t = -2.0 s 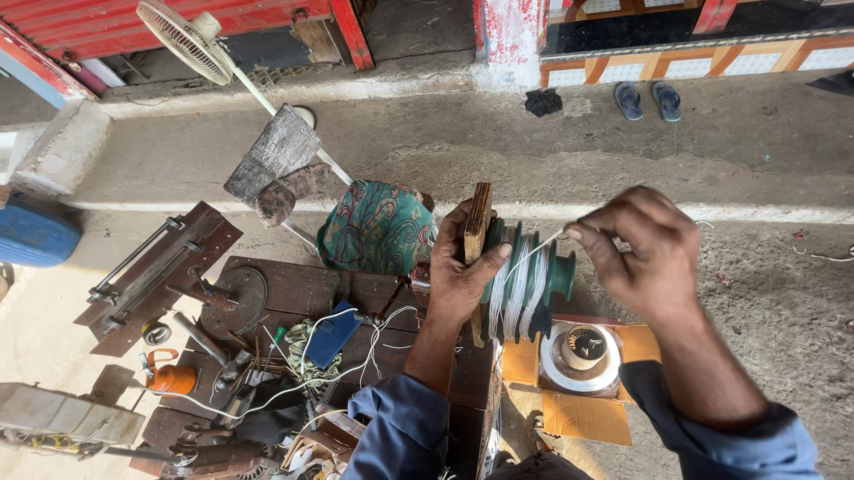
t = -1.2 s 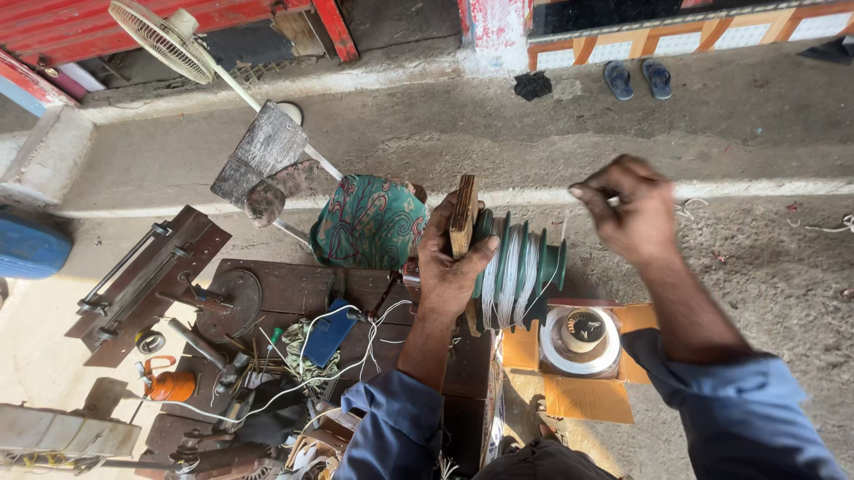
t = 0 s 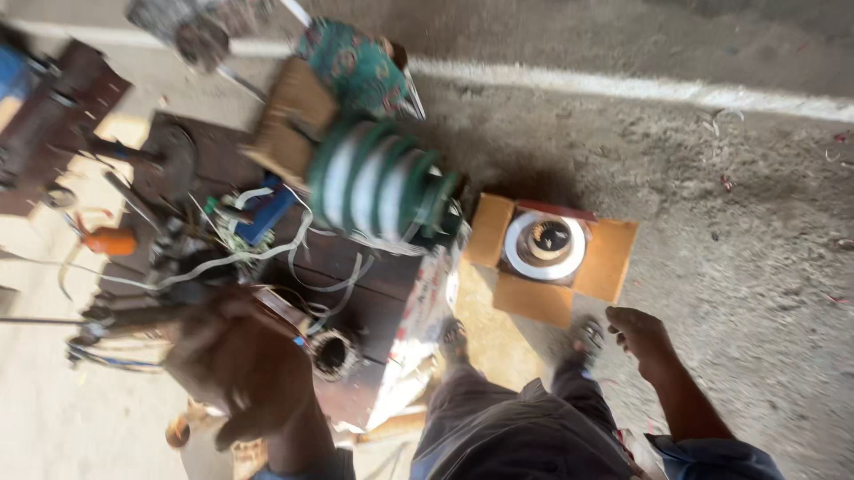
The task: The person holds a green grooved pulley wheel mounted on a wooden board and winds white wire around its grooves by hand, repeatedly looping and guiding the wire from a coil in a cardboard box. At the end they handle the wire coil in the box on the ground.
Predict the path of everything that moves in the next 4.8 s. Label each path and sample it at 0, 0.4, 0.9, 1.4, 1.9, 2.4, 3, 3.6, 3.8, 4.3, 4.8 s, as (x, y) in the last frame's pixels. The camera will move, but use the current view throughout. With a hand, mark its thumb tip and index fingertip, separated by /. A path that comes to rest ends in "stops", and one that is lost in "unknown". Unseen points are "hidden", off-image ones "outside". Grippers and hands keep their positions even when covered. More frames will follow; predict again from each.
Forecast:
left hand: (233, 434)/(228, 316) (526, 322)/(520, 319) (511, 277)/(510, 279) (534, 249)/(529, 248) (525, 251)/(520, 247) (515, 246)/(509, 248) (519, 261)/(520, 268) (519, 252)/(518, 259) (517, 250)/(522, 256) (516, 248)/(513, 258) (509, 249)/(505, 256)
right hand: (603, 306)/(601, 313) (625, 307)/(632, 308) (568, 307)/(573, 314) (569, 263)/(569, 263) (581, 216)/(591, 197) (584, 218)/(600, 202) (594, 258)/(591, 258) (590, 236)/(594, 233) (586, 228)/(584, 225) (582, 232)/(586, 231) (578, 231)/(579, 232)

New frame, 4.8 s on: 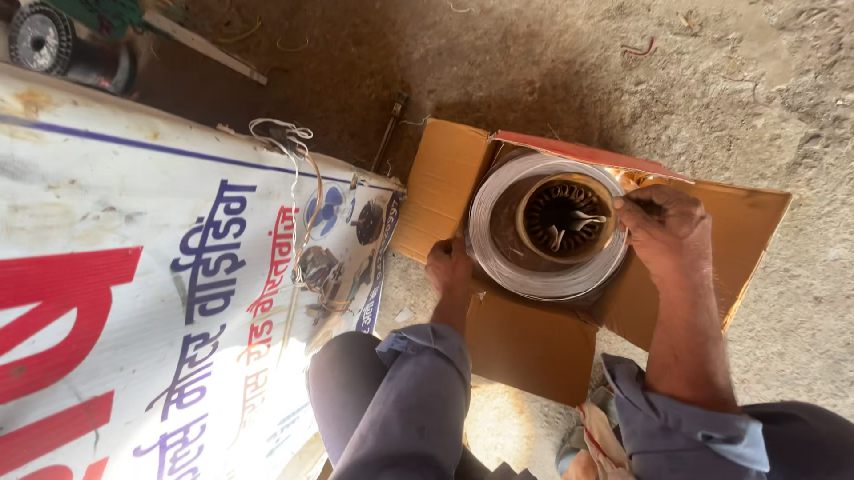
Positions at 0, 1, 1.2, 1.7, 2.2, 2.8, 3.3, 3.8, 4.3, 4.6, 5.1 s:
white wire strand: (617, 203) (649, 265) (638, 234) hidden hidden hidden hidden hidden hidden (520, 151) (499, 156)
left hand: (459, 229)/(452, 239) (475, 256)/(476, 249) (462, 201)/(458, 194) (529, 136)/(532, 123) (511, 159)/(516, 129) (555, 189)/(539, 128) (550, 187)/(529, 133) (543, 167)/(528, 139) (520, 144)/(531, 115) (495, 156)/(529, 148) (495, 159)/(493, 157)
right hand: (617, 202)/(621, 203) (659, 218)/(678, 210) (643, 224)/(663, 209) (637, 278)/(643, 268) (578, 217)/(616, 194) (663, 269)/(657, 277) (685, 263)/(668, 271) (604, 205)/(612, 199) (599, 208)/(643, 178) (594, 204)/(652, 178) (600, 207)/(649, 183)

